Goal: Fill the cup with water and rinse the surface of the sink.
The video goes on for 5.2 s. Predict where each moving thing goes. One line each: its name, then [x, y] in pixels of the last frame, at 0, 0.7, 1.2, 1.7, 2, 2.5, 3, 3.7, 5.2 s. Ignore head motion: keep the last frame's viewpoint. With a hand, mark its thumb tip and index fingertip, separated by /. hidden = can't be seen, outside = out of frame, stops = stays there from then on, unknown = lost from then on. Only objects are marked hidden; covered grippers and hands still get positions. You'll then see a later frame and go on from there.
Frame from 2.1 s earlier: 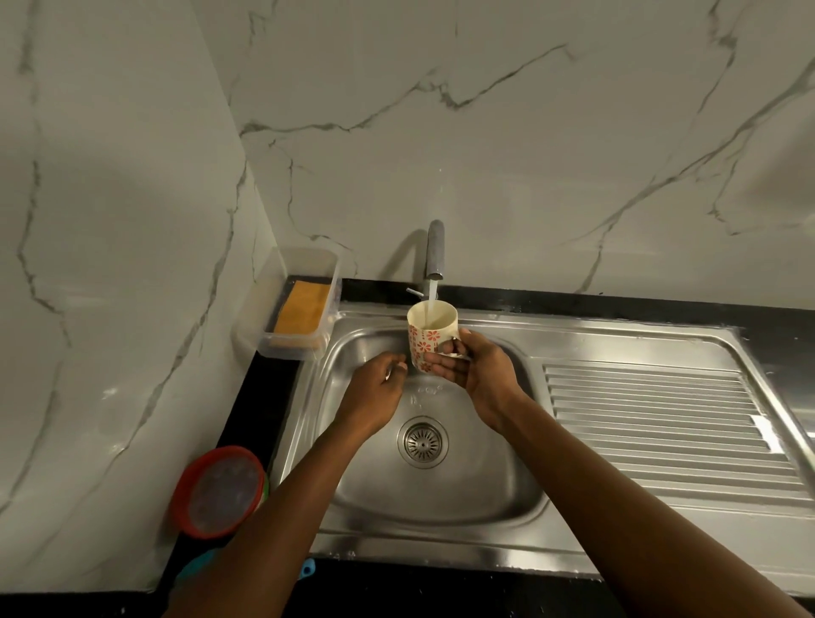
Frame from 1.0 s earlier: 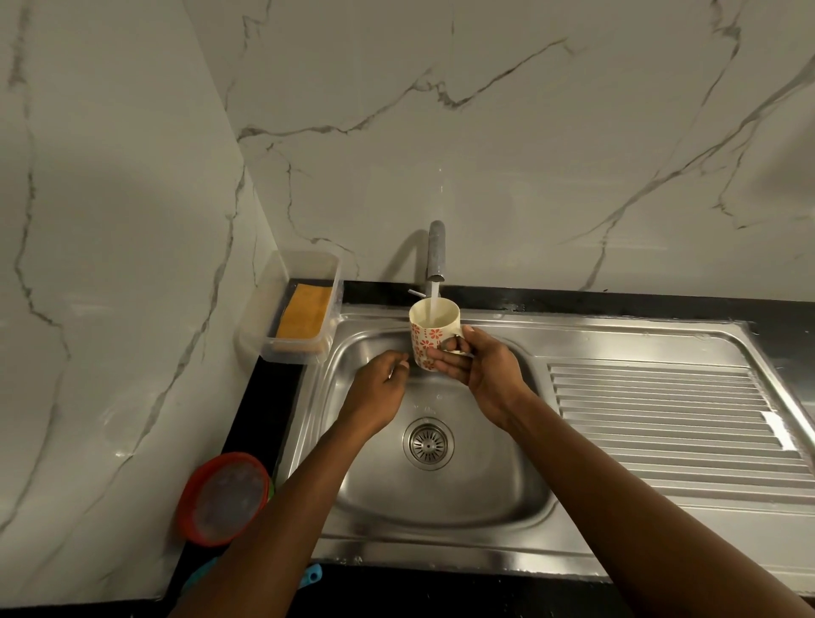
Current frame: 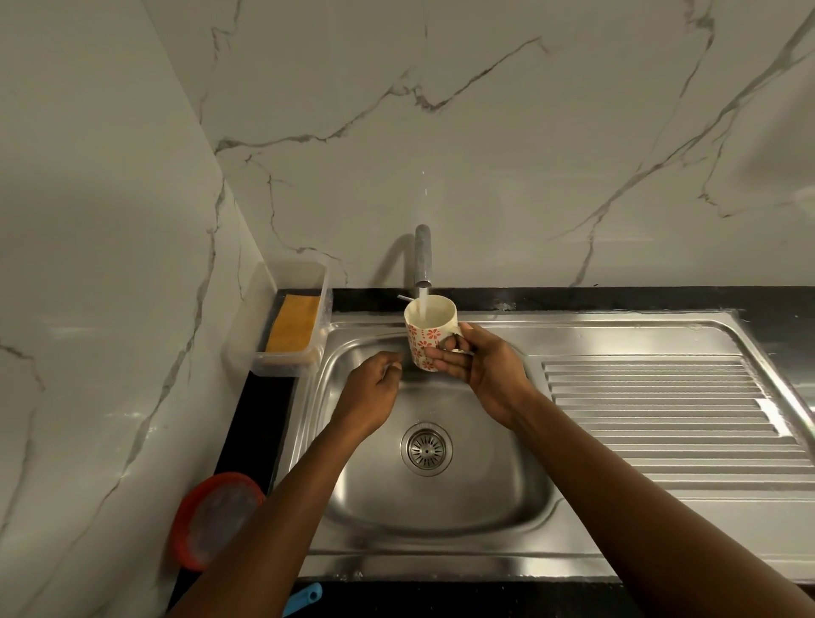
cream mug with red flowers: [432, 331] [784, 474] outside outside outside outside [801, 320] [784, 311] [679, 320]
left hand: [395, 364]/[399, 354] [644, 466]/[639, 442] outside outside outside/[811, 426] [809, 407]/[770, 367] [779, 350]/[737, 325] [776, 342]/[737, 323] [582, 350]/[541, 335]
right hand: [461, 328]/[447, 340] outside outside outside outside outside [800, 303]/[805, 313] [786, 291]/[794, 304] [685, 307]/[680, 314]

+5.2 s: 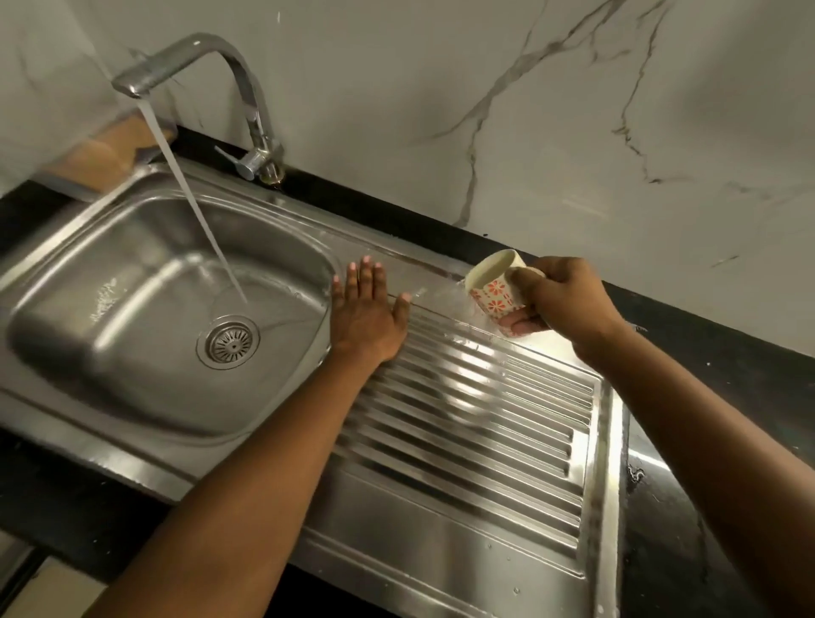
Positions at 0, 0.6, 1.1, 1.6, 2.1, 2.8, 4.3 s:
cream mug with red flowers: [500, 289] [623, 454] [508, 447] outside [528, 600] [580, 590] [407, 440]
left hand: [402, 293]/[374, 262] [572, 491]/[565, 432] [449, 456]/[440, 402] outside/[555, 577] outside/[464, 529] [457, 585]/[457, 505] [338, 467]/[324, 401]
right hand: [512, 274]/[509, 284] [645, 448]/[640, 463] [528, 445]/[525, 476] outside outside [592, 602]/outside [364, 472]/[382, 489]

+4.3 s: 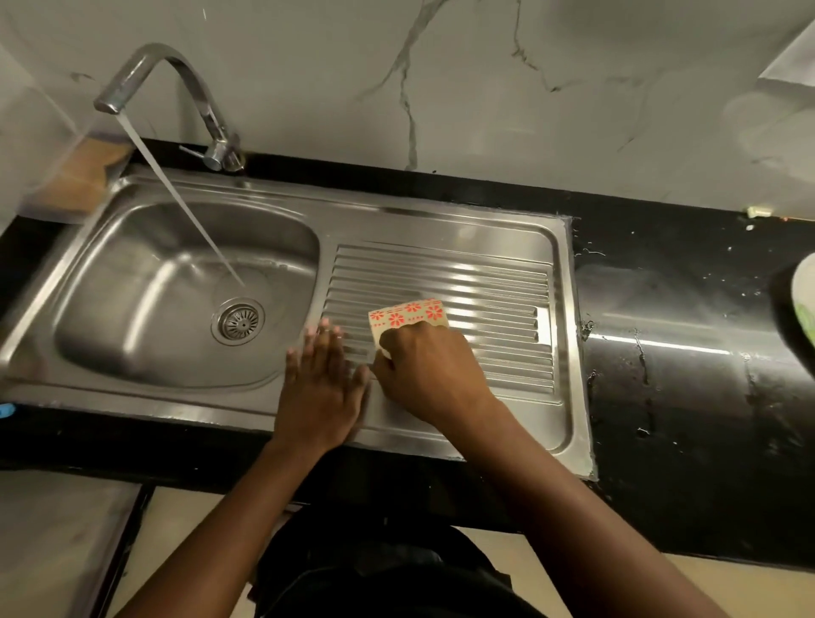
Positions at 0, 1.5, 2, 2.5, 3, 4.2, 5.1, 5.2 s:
cream mug with red flowers: [406, 321] [158, 238] [123, 194] [102, 182] [133, 240] [190, 297] [198, 274] [181, 246]
left hand: [362, 369]/[337, 330] [131, 302]/[151, 307] [79, 278]/[92, 282] [52, 284]/[68, 288] [55, 317]/[73, 312] [106, 323]/[118, 328] [131, 306]/[146, 308] [124, 302]/[140, 302]
right hand: [382, 349]/[397, 359] [191, 227]/[177, 251] [154, 193]/[135, 212] [138, 179]/[115, 199] [152, 237]/[143, 253] [199, 297]/[186, 305] [210, 278]/[199, 283] [197, 254]/[185, 264]

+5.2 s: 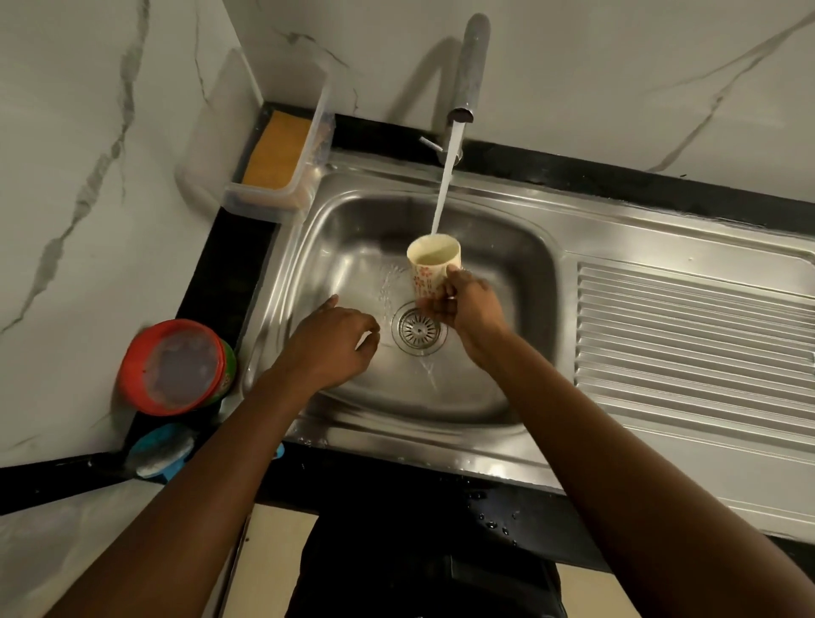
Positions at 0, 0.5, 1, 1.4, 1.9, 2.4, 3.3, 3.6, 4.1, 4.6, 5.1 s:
cream mug with red flowers: [434, 265] [443, 229] [495, 293] [535, 369] [501, 397] [495, 436] [469, 443] [372, 412] [431, 392] [383, 377] [458, 284]
left hand: [375, 328]/[377, 323] [373, 338]/[374, 333] [431, 402]/[433, 387] [526, 441]/[518, 416] [453, 477]/[435, 427] [483, 502]/[457, 439] [445, 488]/[408, 430] [377, 475]/[320, 439] [400, 457]/[359, 405] [374, 429]/[350, 391] [405, 327]/[409, 335]
right hand: [452, 276]/[439, 287] [471, 237]/[463, 260] [518, 286]/[531, 322] [545, 396]/[538, 369] [514, 398]/[522, 404] [496, 453]/[513, 452] [475, 443]/[490, 453] [349, 446]/[371, 441] [430, 388]/[442, 401] [373, 394]/[384, 389] [481, 280]/[485, 308]

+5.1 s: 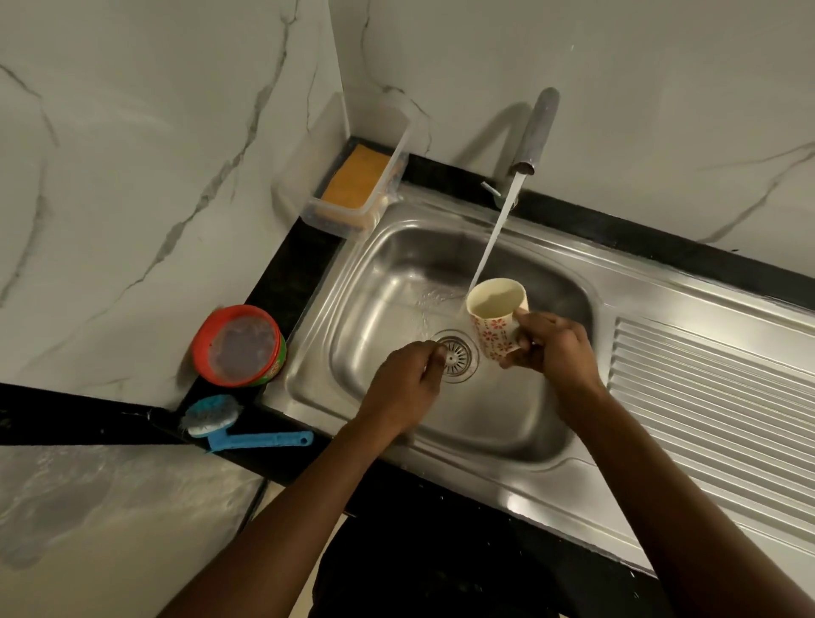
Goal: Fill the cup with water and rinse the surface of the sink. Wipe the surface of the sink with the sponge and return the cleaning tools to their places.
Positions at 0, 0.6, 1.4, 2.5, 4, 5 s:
cream mug with red flowers: [498, 316] [404, 272] [296, 256] stops
orange sponge cloth: [357, 177] [357, 177] [357, 177] [346, 190] [467, 298] [504, 336]
left hand: [442, 348]/[444, 357] [369, 274]/[388, 272] [274, 259]/[291, 258] [329, 264]/[347, 266] [447, 271]/[453, 262] [477, 190]/[483, 191]
right hand: [519, 316]/[520, 342] [433, 272]/[443, 305] [311, 256]/[302, 252] [346, 190]/[321, 181] [484, 251]/[494, 259] [524, 329]/[525, 311]

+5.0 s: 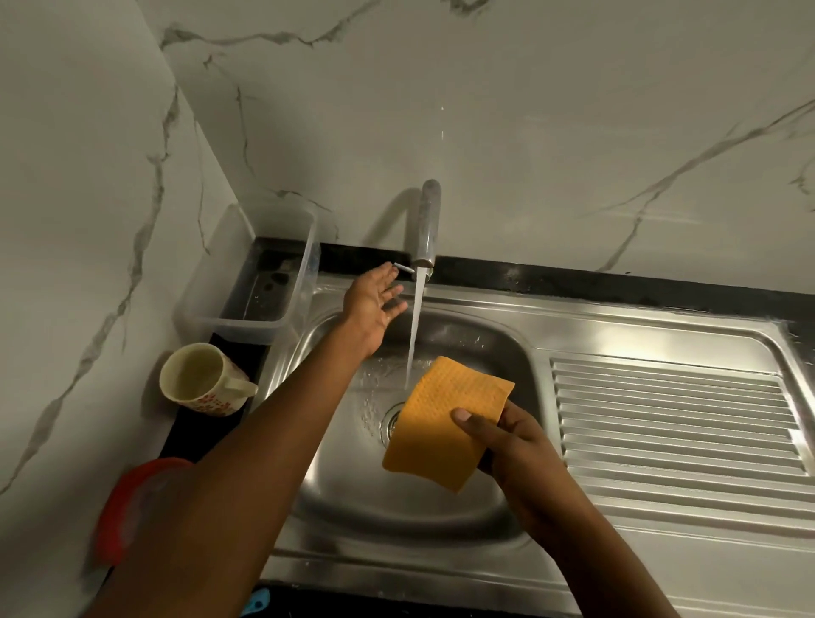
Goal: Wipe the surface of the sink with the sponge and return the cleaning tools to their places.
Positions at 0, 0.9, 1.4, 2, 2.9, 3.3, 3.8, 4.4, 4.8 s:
orange sponge cloth: [446, 422] [540, 451] [771, 571] outside [792, 349] outside outside outside outside
chrome faucet lever: [405, 269] [429, 270] stops
left hand: [389, 272]/[396, 269] [448, 351]/[469, 346] [725, 544]/[720, 516] outside outside outside outside outside outside
right hand: [462, 413]/[460, 390] [559, 440]/[551, 414] outside/[788, 521] outside [787, 375]/[775, 338] outside outside outside outside

